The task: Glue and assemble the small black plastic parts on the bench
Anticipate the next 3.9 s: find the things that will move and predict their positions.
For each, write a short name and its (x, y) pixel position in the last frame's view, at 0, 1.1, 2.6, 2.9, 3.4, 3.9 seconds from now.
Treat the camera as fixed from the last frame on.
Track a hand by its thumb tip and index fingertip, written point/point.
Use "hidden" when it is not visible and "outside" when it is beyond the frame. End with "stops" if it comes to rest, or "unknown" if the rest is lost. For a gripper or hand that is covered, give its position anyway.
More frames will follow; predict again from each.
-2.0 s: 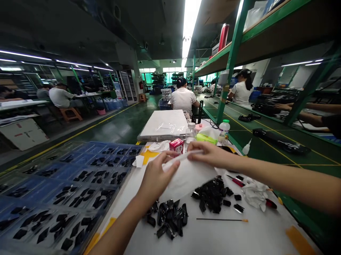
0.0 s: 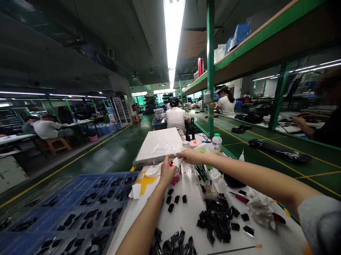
right hand: (178, 163)/(177, 159) (174, 156)/(174, 154) (176, 158)/(177, 156) (177, 157)/(178, 155) (175, 159)/(175, 156) (210, 166)/(209, 162)

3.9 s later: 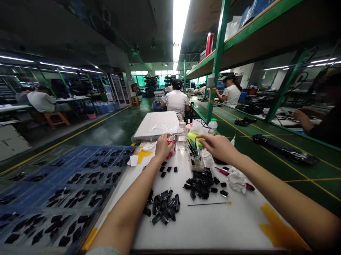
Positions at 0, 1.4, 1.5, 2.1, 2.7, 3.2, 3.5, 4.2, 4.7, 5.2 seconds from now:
left hand: (174, 139)/(172, 135) (152, 223)/(154, 207) (156, 222)/(158, 207) (195, 175)/(211, 172) (197, 184)/(210, 173) (201, 191)/(212, 184) (202, 189)/(211, 189) (203, 204)/(214, 199) (172, 228)/(161, 192) (180, 203)/(169, 181)
right hand: (198, 142)/(199, 139) (245, 191)/(231, 184) (235, 178)/(224, 174) (212, 179)/(201, 177) (203, 187)/(205, 190) (203, 182)/(200, 179) (205, 180)/(201, 179) (203, 186)/(202, 184) (208, 184)/(204, 181) (217, 174)/(214, 172)

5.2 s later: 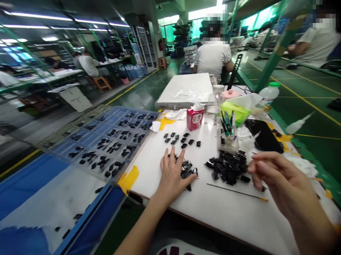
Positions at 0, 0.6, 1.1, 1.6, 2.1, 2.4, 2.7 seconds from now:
small white glue bottle: hidden hidden hidden hidden (340, 193) (320, 197) (320, 190)
left hand: (194, 174)/(185, 152) (185, 168)/(192, 164) (185, 156)/(187, 155) (210, 140)/(214, 144) (255, 148)/(257, 154) (286, 153)/(283, 149) (291, 159)/(300, 162)
right hand: (256, 164)/(251, 159) (255, 162)/(249, 159) (314, 165)/(306, 164) (245, 137)/(246, 134) (327, 186)/(329, 183) (311, 194)/(309, 188) (313, 188)/(310, 182)

